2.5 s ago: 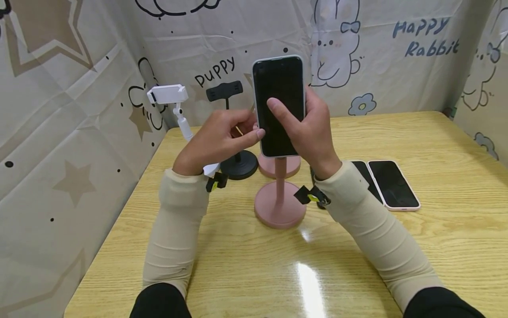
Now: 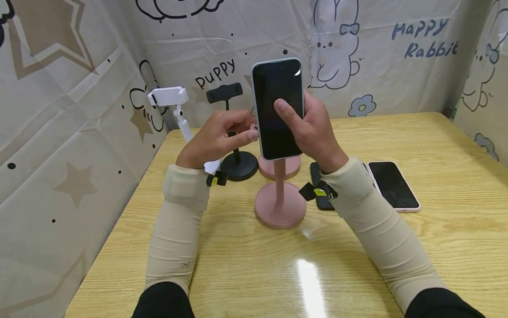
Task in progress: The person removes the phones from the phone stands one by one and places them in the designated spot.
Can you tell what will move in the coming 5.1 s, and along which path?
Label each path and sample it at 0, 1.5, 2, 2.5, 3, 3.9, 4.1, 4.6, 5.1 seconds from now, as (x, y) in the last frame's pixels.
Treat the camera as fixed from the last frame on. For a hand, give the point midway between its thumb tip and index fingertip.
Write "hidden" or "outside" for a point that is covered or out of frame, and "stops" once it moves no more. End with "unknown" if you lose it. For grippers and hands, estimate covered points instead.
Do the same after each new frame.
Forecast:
smartphone in light blue case: (279, 109) (282, 106) (282, 106) (282, 106) (282, 107) (274, 112) (273, 112) (324, 80) (344, 79)
right hand: (271, 102) (283, 109) (287, 107) (293, 114) (290, 112) (283, 114) (284, 114) (330, 80) unknown

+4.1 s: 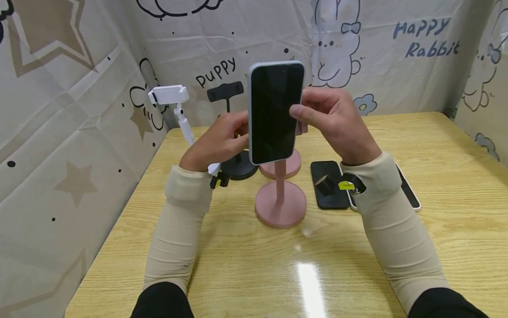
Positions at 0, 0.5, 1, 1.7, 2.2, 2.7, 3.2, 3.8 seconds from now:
smartphone in light blue case: (275, 111) (326, 79) (346, 78) (367, 77) (353, 107) (351, 122) (348, 133) (348, 136)
right hand: (285, 113) (332, 79) unknown

